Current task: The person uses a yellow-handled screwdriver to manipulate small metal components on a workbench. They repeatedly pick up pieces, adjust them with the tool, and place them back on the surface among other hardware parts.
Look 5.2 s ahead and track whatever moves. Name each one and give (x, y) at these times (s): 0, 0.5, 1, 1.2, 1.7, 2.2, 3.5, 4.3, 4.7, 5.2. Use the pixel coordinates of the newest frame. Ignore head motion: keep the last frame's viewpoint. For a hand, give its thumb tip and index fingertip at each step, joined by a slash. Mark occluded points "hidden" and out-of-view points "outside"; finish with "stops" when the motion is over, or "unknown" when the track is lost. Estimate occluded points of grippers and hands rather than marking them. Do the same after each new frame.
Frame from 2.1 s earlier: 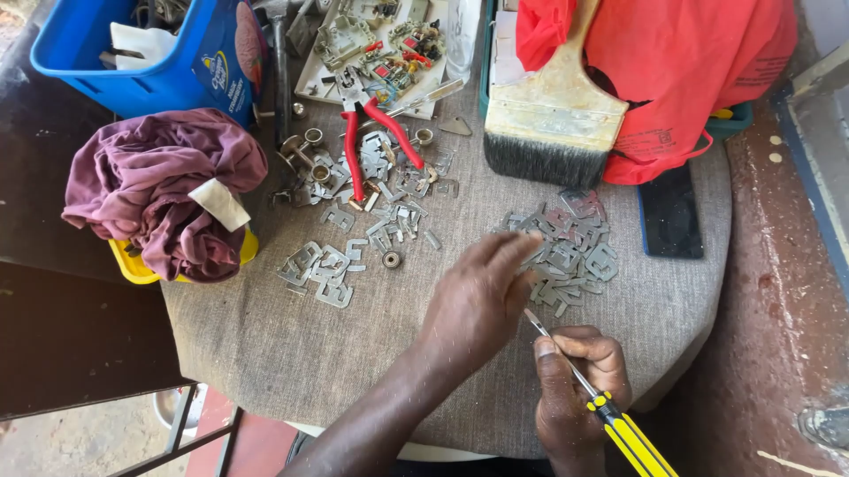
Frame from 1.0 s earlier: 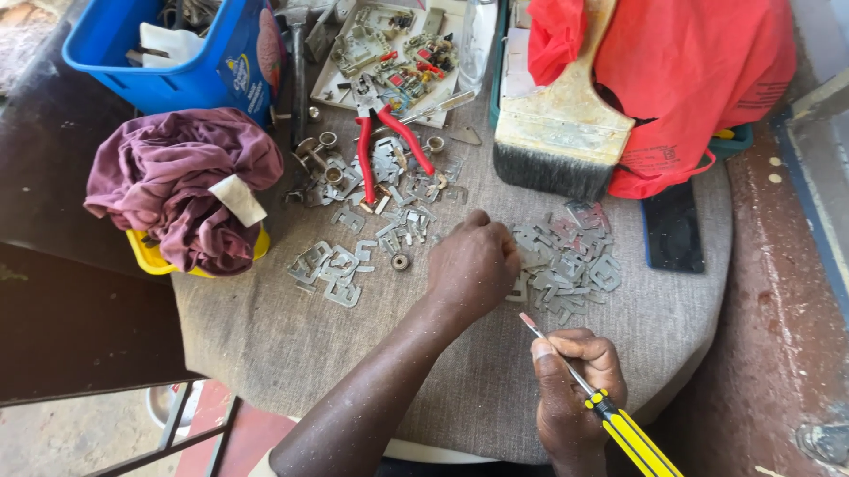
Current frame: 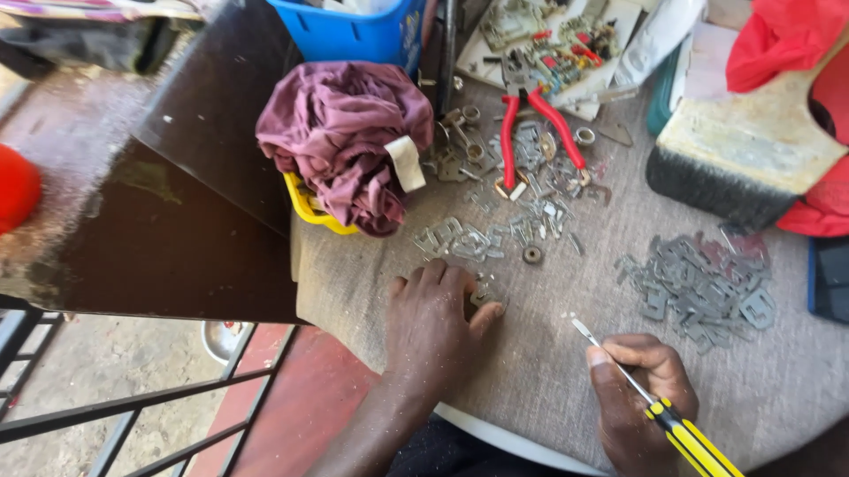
yellow and black screwdriver: (670, 421) (662, 422) (669, 423) (671, 420) (663, 419) (657, 408) (620, 410) (618, 409) (617, 411) (622, 417)
flat notched metal plate: (480, 294) (493, 304) hidden hidden hidden (521, 333) (528, 327) stops
left hand: (499, 309)/(468, 297) (481, 320)/(470, 316) (500, 364)/(501, 369) (522, 368)/(524, 365) (523, 330)/(517, 334) (514, 334)/(511, 323) (526, 331)/(517, 333) stops
right hand: (599, 354)/(613, 357) (585, 355)/(599, 357) (590, 355)/(603, 357) (589, 356)/(607, 359) (587, 360)/(600, 359) (576, 363)/(585, 364) (554, 353)/(564, 363) (555, 350)/(563, 360) (554, 353)/(562, 360) (554, 358)/(569, 367)

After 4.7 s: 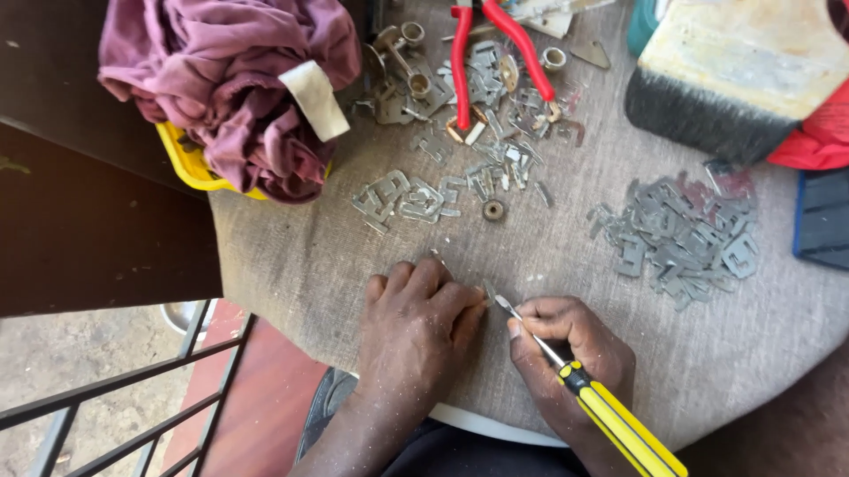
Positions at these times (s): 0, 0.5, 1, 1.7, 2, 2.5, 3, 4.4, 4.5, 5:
yellow and black screwdriver: (585, 388) (591, 394) (574, 394) (578, 381) (587, 390) (581, 389) (586, 378) (609, 403) (601, 411) (586, 408)
flat notched metal plate: (486, 291) (485, 294) (483, 291) (483, 290) (485, 294) (482, 291) (480, 288) (488, 308) (490, 314) (488, 305)
left hand: (481, 297)/(472, 305) (484, 301)/(474, 302) (481, 298)/(473, 298) (482, 300)/(474, 300) (483, 300)/(474, 300) (481, 300)/(472, 304) (479, 295)/(465, 302) (498, 321)/(490, 314) stops
right hand: (515, 325)/(524, 333) (516, 329)/(532, 340) (504, 329)/(520, 334) (506, 321)/(516, 329) (513, 328)/(526, 335) (513, 326)/(520, 334) (508, 318)/(525, 329) (532, 344)/(542, 349) (525, 351)/(540, 359) (516, 345)/(531, 352)

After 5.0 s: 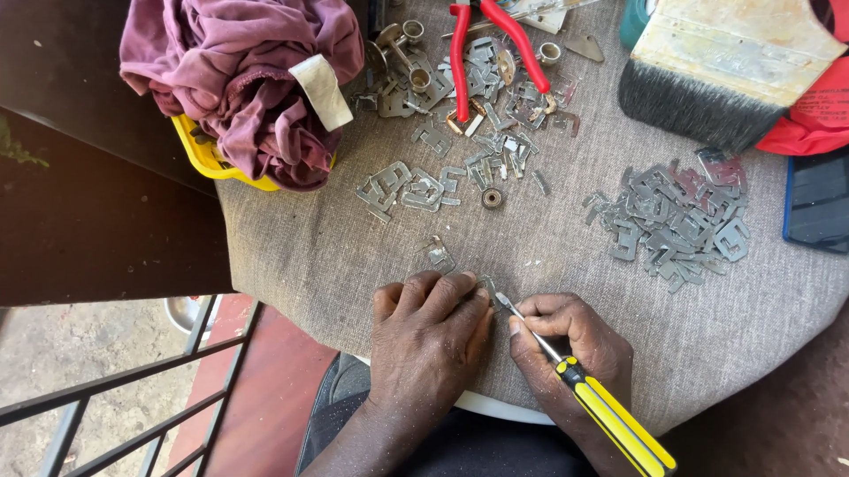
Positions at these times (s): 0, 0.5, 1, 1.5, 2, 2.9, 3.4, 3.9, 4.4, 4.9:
yellow and black screwdriver: (580, 383) (576, 378) (582, 373) (569, 345) (573, 351) (559, 350) (565, 350) (571, 353) (564, 348) (566, 360)
right hand: (513, 325)/(528, 332) (511, 319)/(526, 325) (514, 319)/(526, 326) (502, 297)/(517, 303) (507, 298)/(519, 302) (497, 302)/(509, 303) (500, 297)/(513, 303) (505, 300)/(517, 306) (500, 300)/(513, 304) (499, 307)/(513, 309)

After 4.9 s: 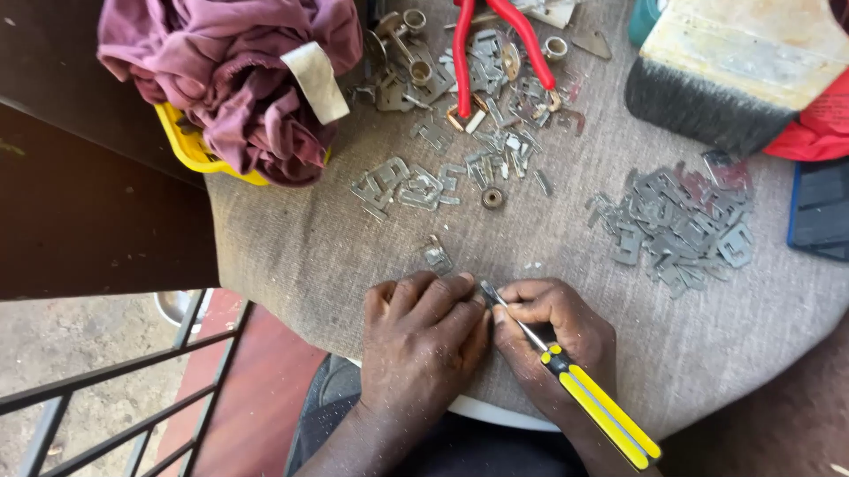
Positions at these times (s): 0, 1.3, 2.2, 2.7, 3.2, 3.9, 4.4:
yellow and black screwdriver: (565, 371) (595, 394) (587, 394) (627, 385) (654, 394) (586, 408) (587, 410)
right hand: (497, 314)/(511, 317) (517, 331)/(529, 339) (511, 334)/(528, 340) (540, 320)/(549, 327) (564, 326)/(585, 335) (517, 340)/(534, 351) (520, 344)/(534, 349)

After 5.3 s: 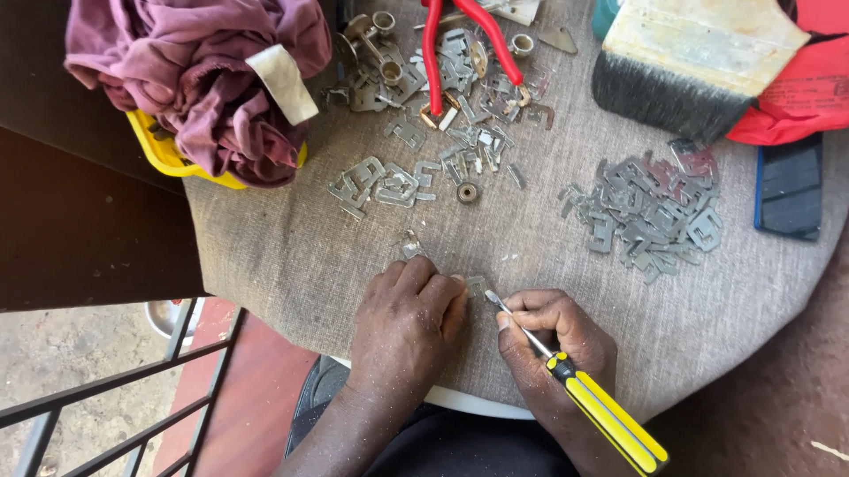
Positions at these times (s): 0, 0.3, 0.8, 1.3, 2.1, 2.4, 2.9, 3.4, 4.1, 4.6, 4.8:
yellow and black screwdriver: (570, 378) (573, 362) (567, 351) (568, 370) (569, 368) (571, 362) (566, 382) (555, 371) (638, 375) (647, 379) (654, 377)
flat notched metal plate: (474, 286) (475, 286) (478, 288) (475, 287) (473, 285) (474, 284) (468, 290) (471, 290) (472, 288) (476, 298) (492, 294)
left hand: (463, 284)/(451, 298) (467, 286)/(455, 299) (468, 290)/(457, 303) (463, 288)/(457, 292) (465, 289)/(456, 295) (462, 288)/(454, 296) (450, 294)/(453, 286) (454, 294)/(456, 291) (457, 300)/(451, 292) (459, 300)/(451, 301) (474, 302)/(470, 305)
right hand: (502, 317)/(516, 332) (502, 302)/(517, 313) (498, 299)/(510, 305) (490, 317)/(506, 325) (493, 316)/(509, 324) (493, 310)/(508, 318) (487, 323)/(501, 329) (481, 326)/(493, 328) (566, 298)/(586, 303) (571, 301)/(593, 310) (574, 302)/(595, 308)

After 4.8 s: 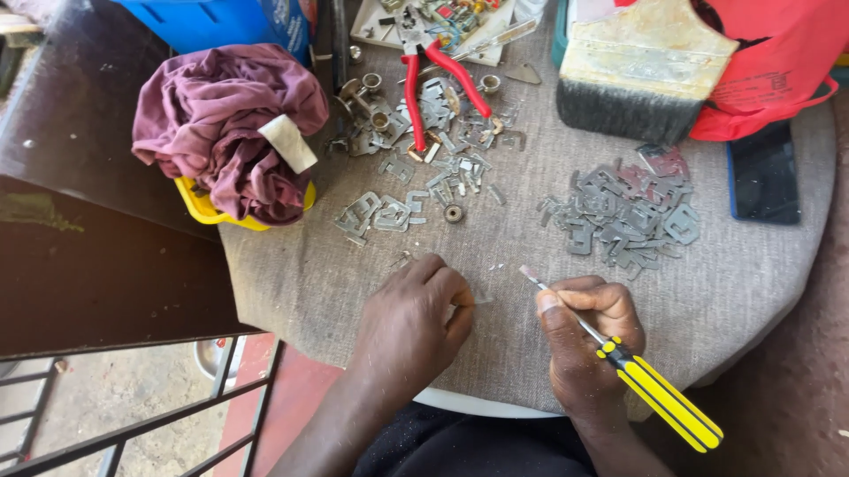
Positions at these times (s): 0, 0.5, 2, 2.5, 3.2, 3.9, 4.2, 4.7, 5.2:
yellow and black screwdriver: (624, 362) (593, 346) (594, 356) (590, 356) (563, 370) (565, 370) (557, 369) (561, 345) (588, 361)
flat notched metal plate: (475, 299) (471, 292) (455, 284) (462, 305) (455, 296) (457, 298) (457, 296) (458, 295) (465, 305)
left hand: (460, 309)/(455, 311) (466, 290)/(460, 282) (468, 299)/(438, 315) (463, 305)/(461, 298) (463, 302)/(454, 311) (464, 302)/(456, 309) (462, 300)/(455, 308) (464, 303)/(456, 310) (467, 305)/(463, 305)
right hand: (547, 300)/(566, 304) (514, 314)/(520, 306) (515, 310)/(529, 314) (512, 314)/(522, 315) (492, 331)/(501, 330) (493, 330)/(501, 331) (490, 328)/(498, 329) (490, 301)/(496, 303) (514, 317)/(522, 316)

